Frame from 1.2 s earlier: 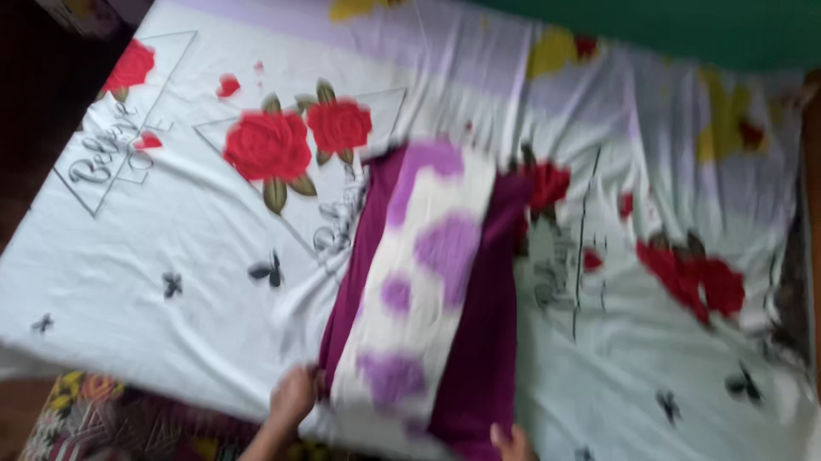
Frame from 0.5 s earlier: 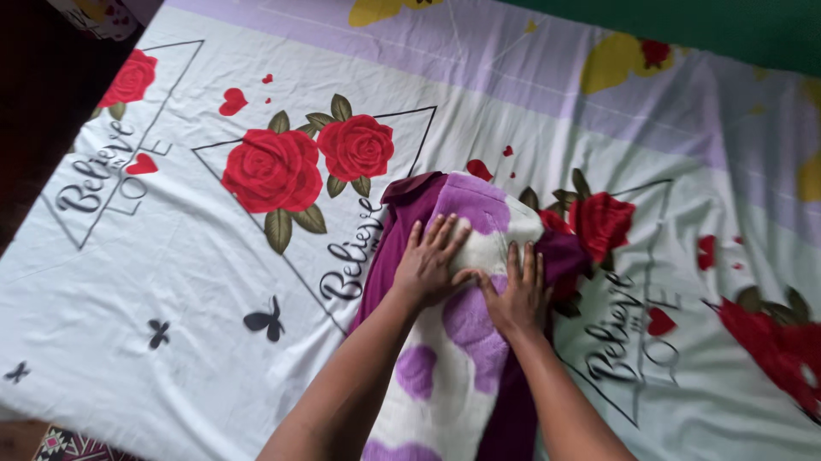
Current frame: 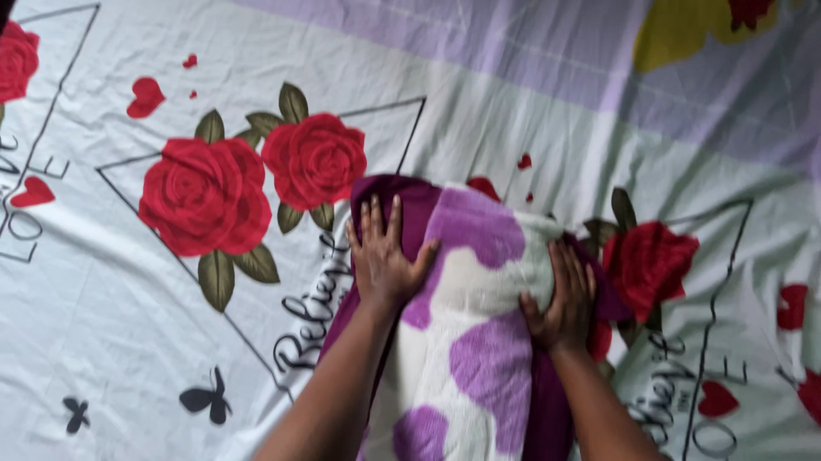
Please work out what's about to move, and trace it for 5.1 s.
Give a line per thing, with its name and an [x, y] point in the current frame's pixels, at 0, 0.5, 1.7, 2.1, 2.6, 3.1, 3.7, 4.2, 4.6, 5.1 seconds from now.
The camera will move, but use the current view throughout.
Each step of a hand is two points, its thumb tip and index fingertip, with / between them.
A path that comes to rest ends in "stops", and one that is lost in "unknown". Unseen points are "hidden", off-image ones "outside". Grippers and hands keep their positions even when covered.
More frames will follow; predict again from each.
purple and white floral pillow: [462, 365] [458, 339] outside outside hidden hidden hidden hidden hidden hidden
left hand: [437, 241]/[392, 195] [432, 208]/[389, 169] outside outside outside unknown
right hand: [517, 294]/[552, 241] [526, 245]/[555, 208] outside outside outside unknown

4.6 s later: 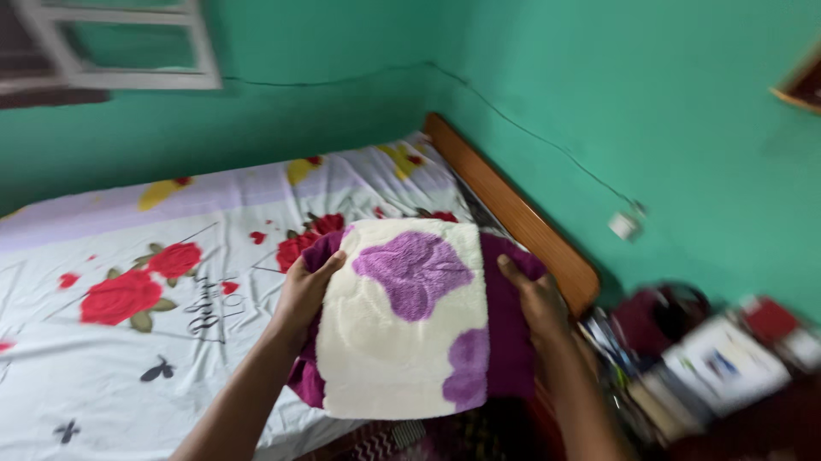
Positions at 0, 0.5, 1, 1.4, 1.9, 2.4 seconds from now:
purple and white floral pillow: [410, 314] [674, 436] hidden outside outside outside
left hand: [340, 254]/[345, 256] [588, 307]/[589, 306] outside outside outside outside/[794, 396]
right hand: [501, 259]/[496, 260] outside/[804, 431] unknown

